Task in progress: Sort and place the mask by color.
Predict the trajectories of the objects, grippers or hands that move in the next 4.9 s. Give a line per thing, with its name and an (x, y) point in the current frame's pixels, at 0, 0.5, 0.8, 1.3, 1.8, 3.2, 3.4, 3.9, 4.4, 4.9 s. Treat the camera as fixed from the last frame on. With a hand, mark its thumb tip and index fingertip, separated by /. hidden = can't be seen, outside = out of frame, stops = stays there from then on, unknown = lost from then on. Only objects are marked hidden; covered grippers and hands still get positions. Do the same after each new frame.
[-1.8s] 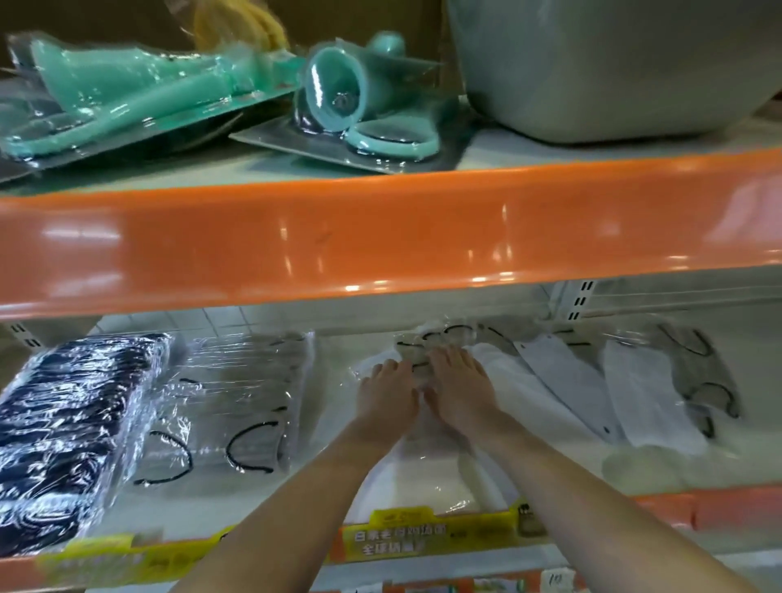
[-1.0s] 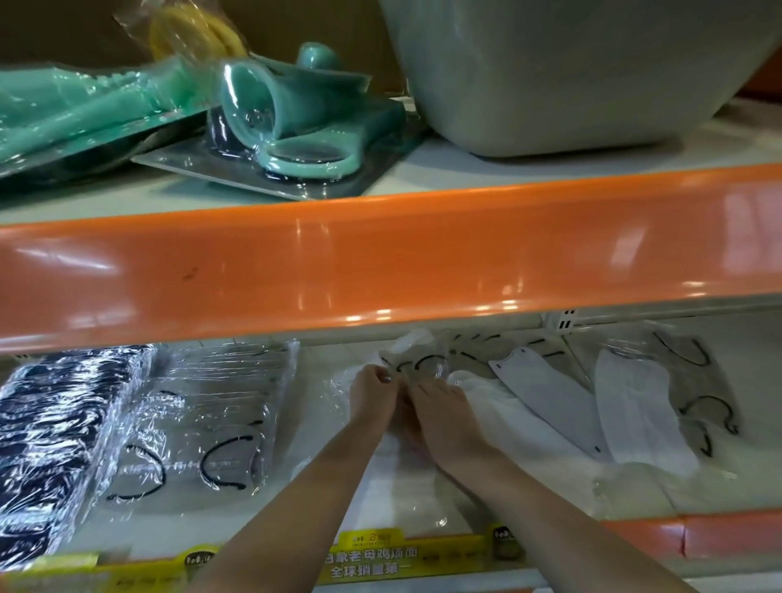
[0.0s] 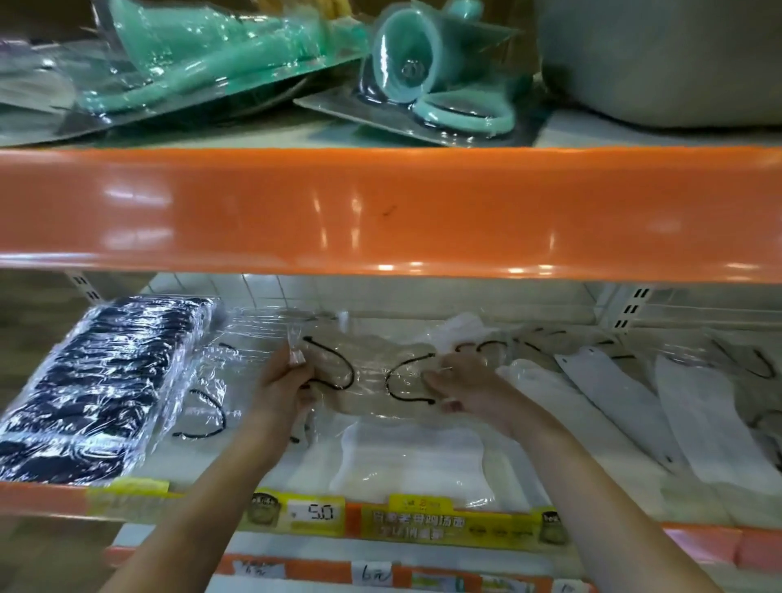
beige mask with black loops: (370, 372) (302, 400) (261, 422) (240, 426) (245, 420) stops
beige mask with black loops: (501, 352) (501, 352) (501, 352) (501, 352) (501, 352) (513, 349) (508, 349) (514, 340) (462, 337) (439, 371)
left hand: (309, 369)/(318, 366) (230, 412)/(232, 378) (284, 460)/(274, 442) (275, 460)/(258, 444) (264, 467)/(263, 438) (466, 361)/(462, 346) (464, 355)/(456, 335) (479, 352)/(481, 362) (423, 350)/(422, 338) (421, 379)/(410, 377)
right hand: (419, 374)/(430, 384) (363, 393)/(372, 402) (320, 415)/(324, 417) (285, 441)/(291, 433) (283, 451)/(284, 448) (513, 393)/(502, 365) (500, 418)/(494, 389) (498, 427)/(497, 397) (526, 364)/(536, 335) (475, 427)/(469, 411)

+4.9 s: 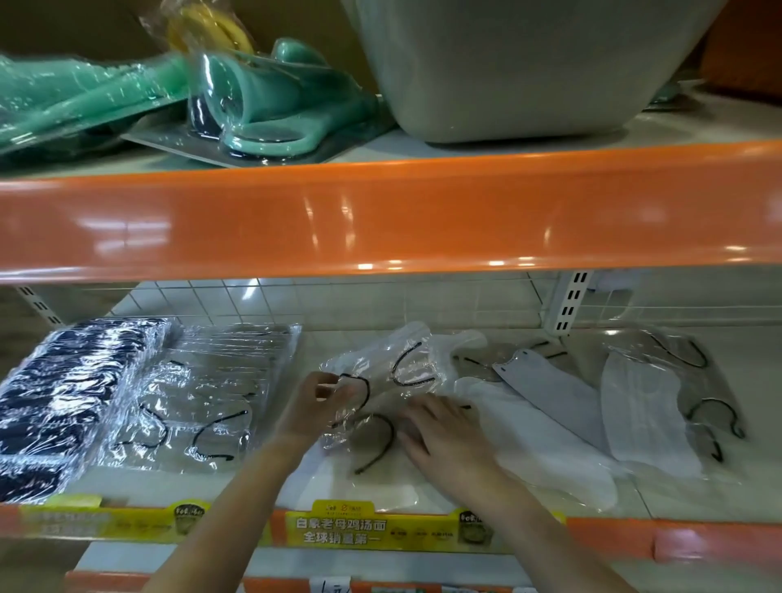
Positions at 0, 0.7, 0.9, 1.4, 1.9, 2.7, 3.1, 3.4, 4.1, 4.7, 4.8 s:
beige mask with black loops: (379, 379) (334, 382) (294, 367) (204, 385) (145, 437) (130, 435) (112, 443) (105, 438) (142, 434) stops
beige mask with black loops: (397, 440) (398, 441) (386, 440) (411, 420) (411, 420) (411, 420) (411, 420) (411, 420) (407, 425) stops
left hand: (353, 387)/(344, 385) (284, 379)/(286, 360) (249, 358)/(251, 340) (157, 366)/(164, 351) (173, 492)/(173, 445) (152, 463)/(163, 445) (132, 475)/(166, 455) (187, 467)/(209, 458) (377, 522)/(367, 484) (381, 529)/(366, 472) (379, 512)/(370, 474)
right hand: (400, 431)/(402, 416) (401, 411)/(395, 387) (354, 402)/(357, 356) (288, 386)/(288, 388) (237, 468)/(214, 440) (184, 462)/(201, 461) (184, 462)/(200, 469) (213, 456)/(221, 455) (384, 471)/(395, 443) (380, 473)/(395, 455) (382, 459)/(397, 456)

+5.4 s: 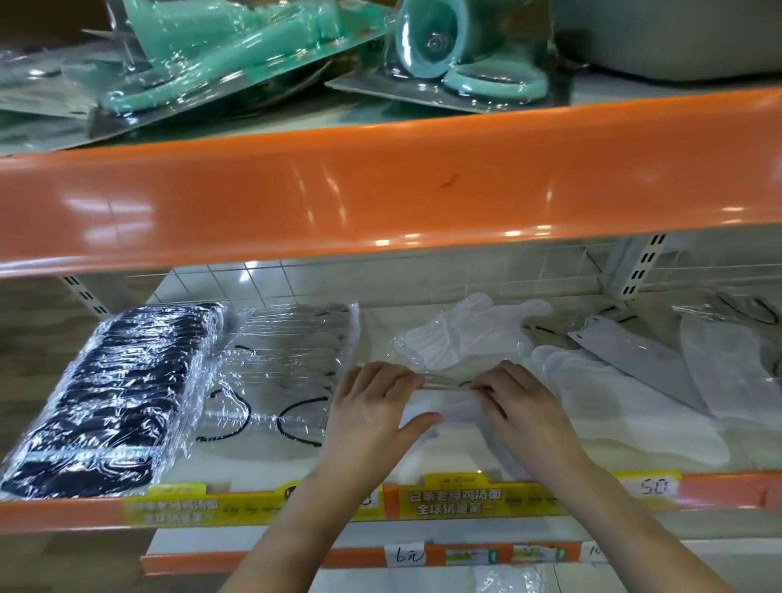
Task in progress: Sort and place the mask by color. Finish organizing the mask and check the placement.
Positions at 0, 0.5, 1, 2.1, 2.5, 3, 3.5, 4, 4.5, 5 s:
beige mask with black loops: (446, 383) (311, 387) (272, 418) (262, 413) stops
black mask with gray-looking back: (635, 361) (635, 361) (635, 361) (635, 361) (635, 361) (635, 361) (635, 361) (620, 346) (610, 382) (617, 306)
left hand: (431, 410)/(417, 387) (267, 399)/(274, 394) (256, 481)/(244, 449) (237, 451)/(246, 439) (248, 463)/(256, 441) (324, 426)/(329, 422) (483, 423)/(485, 420) (584, 404)/(583, 400) (607, 406)/(598, 404) (656, 400)/(608, 338)
right hand: (482, 389)/(479, 390) (366, 413)/(347, 396) (301, 476)/(309, 446) (285, 453)/(292, 448) (289, 451)/(296, 437) (364, 415)/(363, 410) (525, 403)/(516, 402) (608, 365)/(627, 333) (621, 361)/(611, 352) (635, 307)/(622, 316)

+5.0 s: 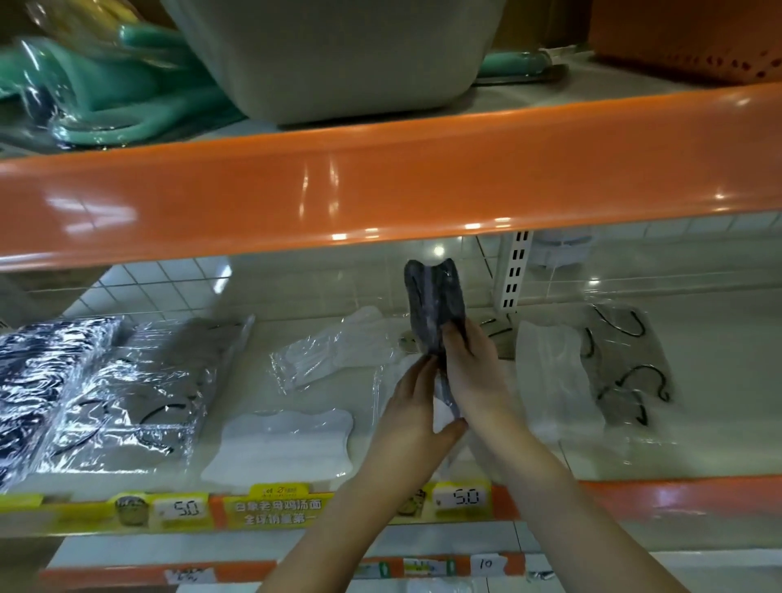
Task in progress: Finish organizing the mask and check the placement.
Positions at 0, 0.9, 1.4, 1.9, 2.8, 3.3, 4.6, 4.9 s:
black mask with gray-looking back: (436, 320) (279, 387) (114, 411) outside outside outside outside outside
left hand: (467, 411)/(436, 351) (214, 399)/(236, 379) (66, 410)/(79, 402) outside outside outside (278, 400)/(287, 388) (345, 392)/(353, 377)
right hand: (448, 321)/(434, 330) (322, 369)/(362, 321) (161, 411)/(176, 407) (35, 437)/(13, 429) outside outside (298, 404)/(309, 396) (369, 399)/(377, 396)

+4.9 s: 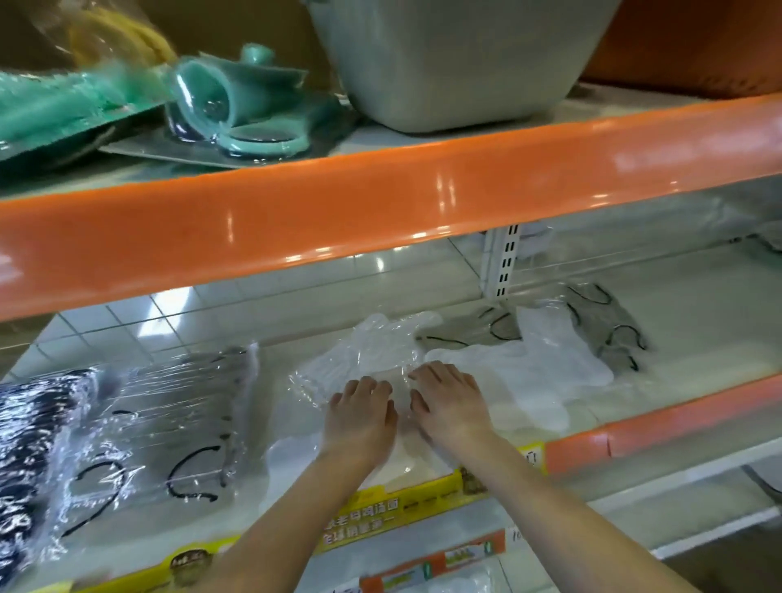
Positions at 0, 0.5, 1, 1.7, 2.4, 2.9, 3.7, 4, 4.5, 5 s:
beige mask with black loops: (464, 330) (464, 330) (471, 336) (474, 336) (442, 322) (415, 390) (338, 387) (237, 423) (125, 508) (116, 510)
left hand: (389, 394)/(388, 380) (470, 369)/(468, 348) (478, 369)/(466, 366) (438, 339)/(409, 320) (405, 313)/(403, 314) (357, 375)/(342, 353) (318, 396)/(318, 396) (220, 426)/(220, 426) (118, 511)/(116, 507) (115, 521)/(123, 519)
right hand: (415, 395)/(415, 393) (489, 363)/(481, 349) (494, 342)/(483, 335) (473, 354)/(480, 325) (467, 344)/(461, 315) (442, 395)/(440, 403) (373, 395)/(361, 390) (279, 423)/(272, 418) (177, 543)/(193, 479) (178, 528)/(178, 492)

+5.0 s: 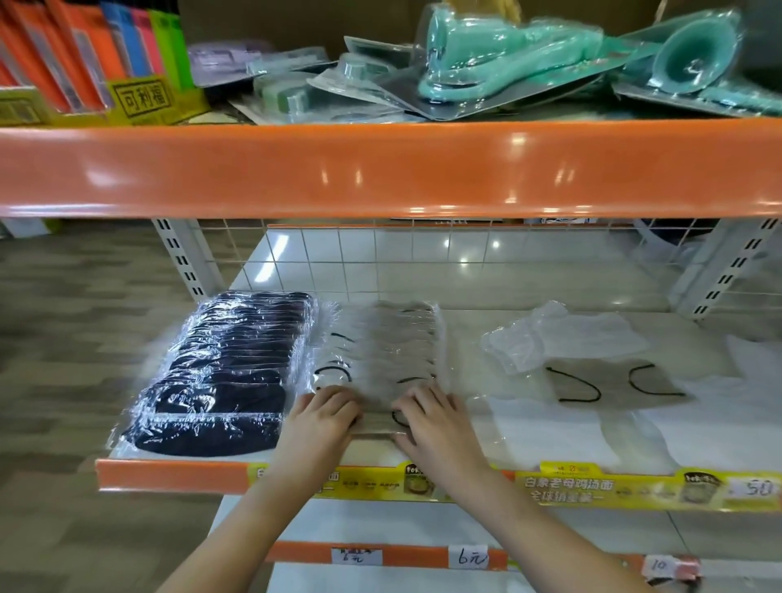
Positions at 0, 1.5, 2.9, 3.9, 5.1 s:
beige mask with black loops: (376, 410) (429, 397) (429, 397) (429, 397) hidden
beige mask with black loops: (615, 383) (604, 381) (598, 398) (450, 370) (388, 402)
left hand: (354, 420)/(352, 421) (555, 408)/(549, 404) (595, 396)/(599, 399) (426, 367)/(424, 366) (373, 434)/(366, 422)
right hand: (392, 442)/(397, 413) (561, 421)/(565, 398) (653, 408)/(644, 404) (511, 383)/(489, 375) (422, 432)/(419, 430)

